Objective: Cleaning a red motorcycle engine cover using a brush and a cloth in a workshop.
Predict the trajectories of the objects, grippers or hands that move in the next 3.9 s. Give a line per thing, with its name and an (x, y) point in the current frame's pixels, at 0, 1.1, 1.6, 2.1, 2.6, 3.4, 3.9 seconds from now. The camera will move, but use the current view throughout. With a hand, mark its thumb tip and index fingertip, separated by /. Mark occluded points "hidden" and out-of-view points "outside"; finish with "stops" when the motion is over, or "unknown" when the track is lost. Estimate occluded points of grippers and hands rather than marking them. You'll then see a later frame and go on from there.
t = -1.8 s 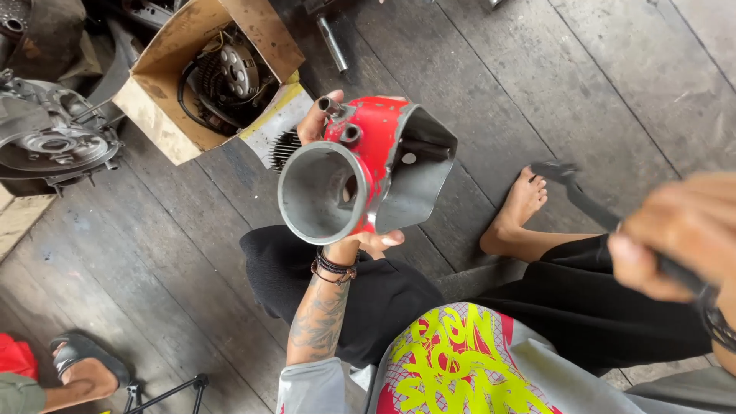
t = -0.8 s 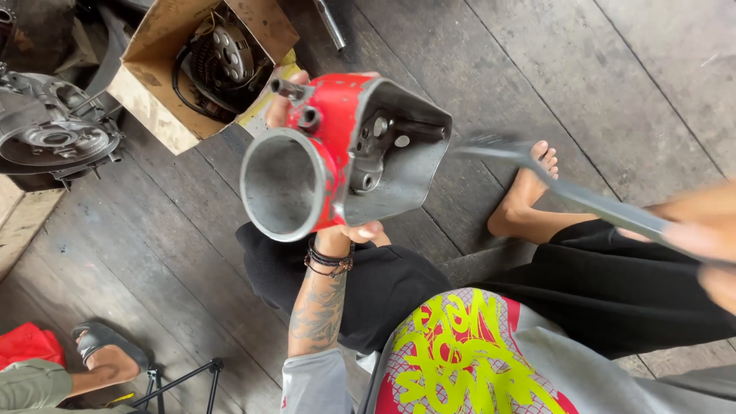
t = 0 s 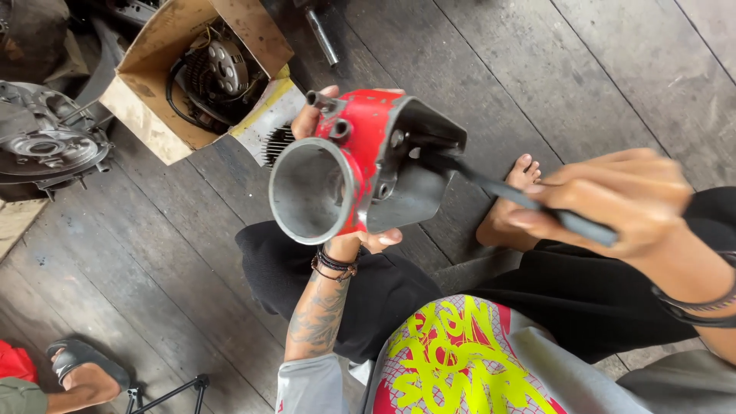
red engine cover: (366, 164) (354, 164) (368, 129) (404, 122) (405, 98) (443, 126) (445, 107)
black-handled brush: (515, 195) (600, 158) (497, 180) (462, 117) (511, 107) (537, 173) (490, 140)
left hand: (397, 232)/(333, 92) (373, 231)/(356, 178) (347, 154)/(340, 121) (358, 90)/(382, 94) (395, 55)/(397, 56) (434, 117)/(442, 107) (446, 122)/(431, 99)
right hand: (514, 203)/(539, 195) (610, 175)/(626, 143) (513, 196)/(518, 174) (473, 105)/(487, 101) (537, 94)/(522, 86) (558, 185)/(568, 175) (521, 164)/(509, 153)

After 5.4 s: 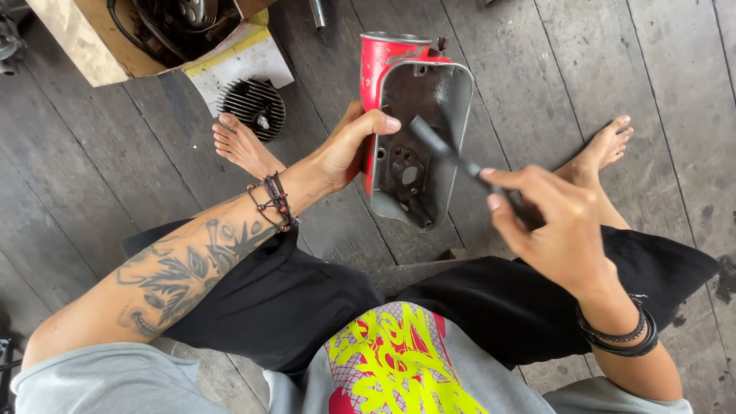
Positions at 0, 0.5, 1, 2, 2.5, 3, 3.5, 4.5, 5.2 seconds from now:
red engine cover: (414, 132) (424, 137) (426, 168) (425, 194) (423, 192) (423, 190) (423, 188) (434, 137) (361, 95)
black-handled brush: (474, 170) (484, 160) (470, 175) (520, 175) (530, 181) (548, 185) (566, 178) (461, 200) (502, 122)
left hand: (385, 123)/(388, 113) (399, 112)/(407, 114) (422, 133)/(419, 113) (439, 152)/(415, 97) (435, 156)/(419, 90) (430, 155)/(419, 91) (433, 155)/(419, 87) (423, 99)/(396, 93) (324, 36)/(336, 61)
right hand: (498, 197)/(489, 177) (511, 173)/(543, 195) (489, 195)/(489, 186) (528, 178)/(531, 178) (539, 185)/(545, 197) (547, 189)/(551, 193) (578, 184)/(582, 189) (467, 223)/(472, 234) (492, 146)/(501, 139)

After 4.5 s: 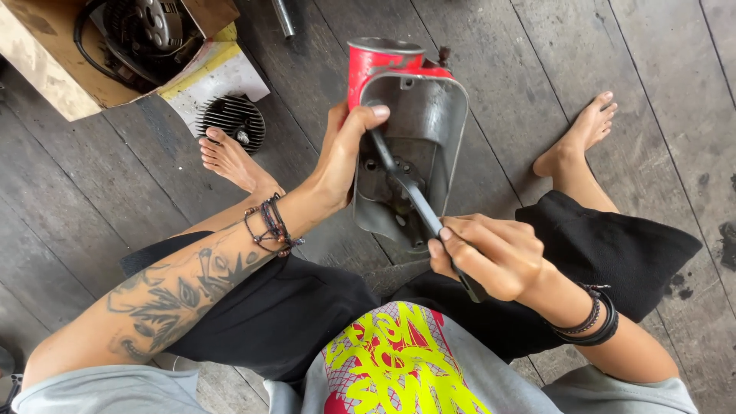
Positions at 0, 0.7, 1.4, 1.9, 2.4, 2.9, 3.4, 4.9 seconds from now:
red engine cover: (406, 140) (327, 106) (316, 105) (320, 104) (340, 95) (342, 89) (339, 86) (345, 127)
black-handled brush: (423, 209) (472, 119) (400, 123) (400, 123) hidden hidden hidden hidden
brown cloth: hidden outside outside outside (612, 24) (412, 112) (410, 101) (403, 82)
left hand: (387, 106)/(365, 99) (279, 54)/(301, 73) (264, 69)/(290, 76) (273, 61)/(293, 77) (298, 42)/(311, 50) (365, 74)/(329, 49) (371, 89)/(339, 61) (358, 104)/(336, 59)
right hand: (440, 228)/(447, 237) (469, 142)/(477, 134) outside unknown

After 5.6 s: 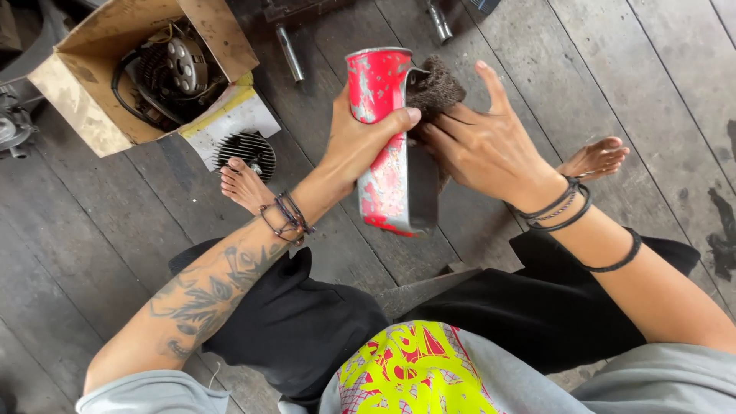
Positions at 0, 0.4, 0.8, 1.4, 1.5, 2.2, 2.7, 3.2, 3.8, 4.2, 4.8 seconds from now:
red engine cover: (389, 144) (383, 163) (373, 164) (387, 196) (386, 183) (345, 156) (366, 194) (377, 194) (386, 204) (396, 193) (397, 192)
brown cloth: (435, 92) (417, 121) (420, 147) (407, 110) (398, 112) (419, 144) (426, 162) (463, 152) (415, 139) (441, 138) (444, 146)
left hand: (411, 120)/(392, 85) (418, 132)/(387, 120) (392, 122)/(373, 129) (402, 220)/(408, 142) (394, 206)/(402, 136) (373, 191)/(402, 135) (373, 227)/(402, 169) (372, 238)/(408, 178) (388, 236)/(395, 184) (400, 223)/(424, 162) (391, 238)/(443, 112)
right hand: (434, 135)/(426, 126) (412, 167)/(407, 151) (433, 181)/(446, 179) (449, 171)/(423, 177) (442, 173)/(419, 180) (422, 197)/(417, 196) (447, 188)/(421, 190) (478, 167)/(496, 174) (447, 165)/(450, 158) (447, 138)/(467, 149) (468, 164)/(462, 154)

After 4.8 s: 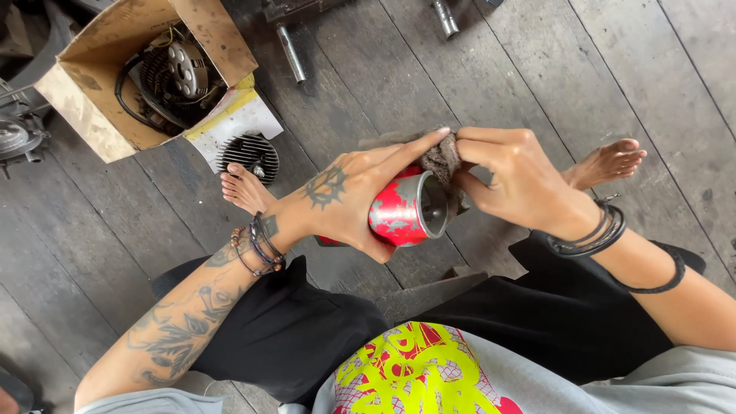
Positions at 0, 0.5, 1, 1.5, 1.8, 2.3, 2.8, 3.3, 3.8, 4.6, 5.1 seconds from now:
red engine cover: (393, 210) (375, 184) (378, 187) (380, 182) (386, 181) (386, 179) (377, 180) (381, 180) (407, 200) (388, 164) (396, 209)
brown cloth: (443, 161) (441, 144) (436, 144) (442, 145) (448, 141) (492, 125) (452, 146) (456, 147) (489, 123) (489, 139) (447, 151)
left hand: (388, 255)/(440, 129) (395, 239)/(431, 142) (399, 235)/(416, 161) (400, 232)/(428, 151) (407, 231)/(426, 154) (411, 224)/(435, 147) (414, 221)/(426, 165) (414, 215)/(425, 170) (420, 253)/(432, 174) (428, 212)/(414, 137) (398, 256)/(414, 175)
right hand: (468, 179)/(461, 170) (466, 162)/(459, 159) (466, 166)/(446, 147) (471, 161)/(463, 147) (478, 152)/(474, 147) (523, 114)/(516, 87) (472, 163)/(465, 154) (482, 171)/(472, 160) (514, 118)/(504, 102) (520, 114)/(513, 129) (462, 175)/(465, 161)

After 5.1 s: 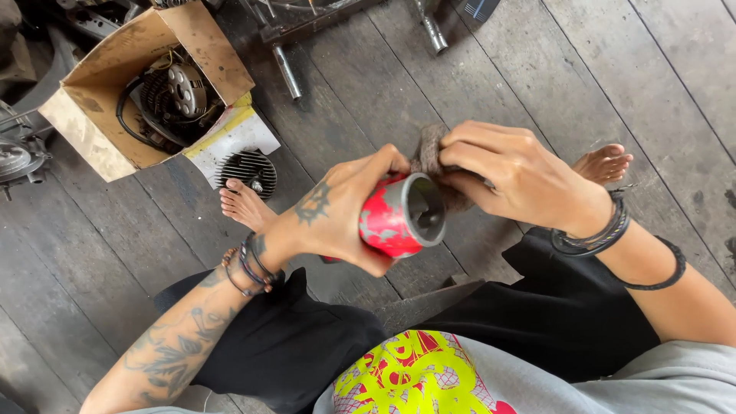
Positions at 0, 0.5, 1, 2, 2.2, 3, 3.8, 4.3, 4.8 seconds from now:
red engine cover: (389, 216) (398, 227) (346, 183) (362, 238) (370, 244) (365, 188) (373, 183) (365, 177) (345, 154)
brown cloth: (437, 159) (439, 178) (433, 163) (438, 211) (437, 204) (399, 140) (493, 109) (366, 14) outside
left hand: (392, 262)/(406, 183) (390, 274)/(421, 179) (385, 183)/(447, 161) (331, 258)/(438, 144) (342, 263)/(434, 142) (401, 236)/(452, 141) (373, 224)/(382, 96) (295, 126)/(337, 123) (268, 88)/(312, 93)
right hand: (453, 181)/(454, 168) (461, 194)/(464, 181) (448, 173)/(454, 162) (456, 218)/(467, 204) (465, 219)/(471, 204) (472, 184)/(459, 180) (550, 103)/(530, 72) unknown

